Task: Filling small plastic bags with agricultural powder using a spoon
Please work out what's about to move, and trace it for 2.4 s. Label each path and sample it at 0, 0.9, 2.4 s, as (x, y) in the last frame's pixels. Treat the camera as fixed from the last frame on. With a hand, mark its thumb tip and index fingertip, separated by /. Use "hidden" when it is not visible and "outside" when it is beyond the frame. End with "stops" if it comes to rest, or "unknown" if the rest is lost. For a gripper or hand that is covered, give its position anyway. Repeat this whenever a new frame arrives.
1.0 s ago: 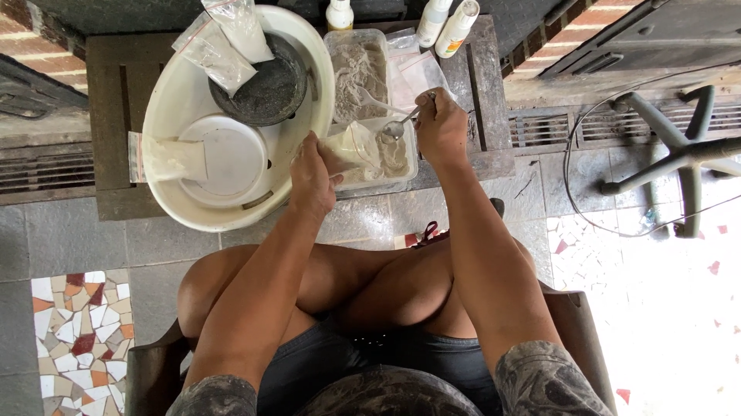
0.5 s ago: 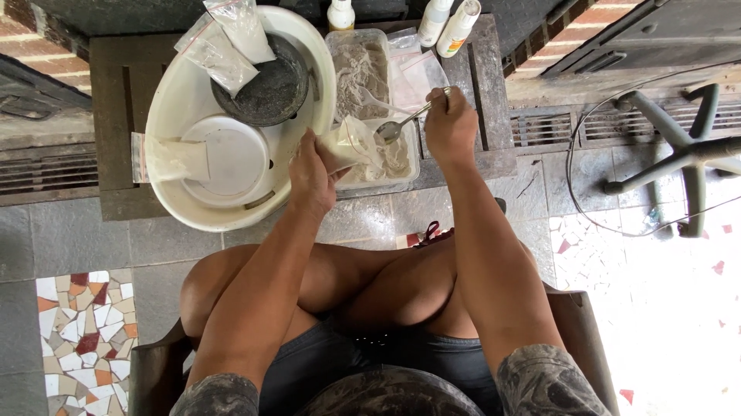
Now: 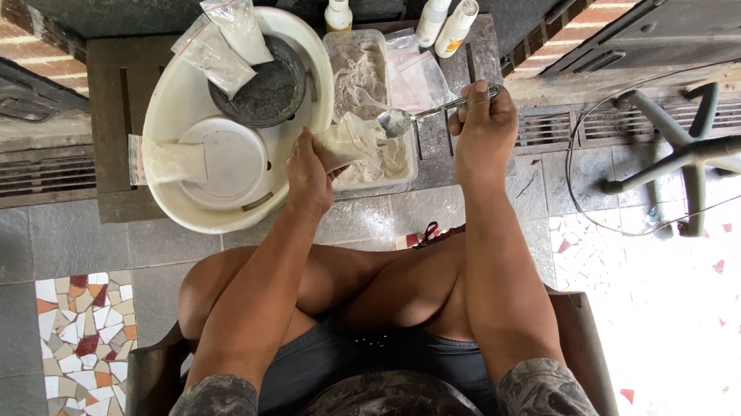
metal spoon: (434, 110) (421, 105) (373, 152)
small plastic bag of powder: (344, 142) (340, 135) (329, 133)
left hand: (304, 133)/(314, 135) (298, 126)/(312, 131) (289, 127)/(303, 124)
right hand: (484, 86)/(463, 98) (484, 90)/(460, 91) (394, 128)/(385, 138)

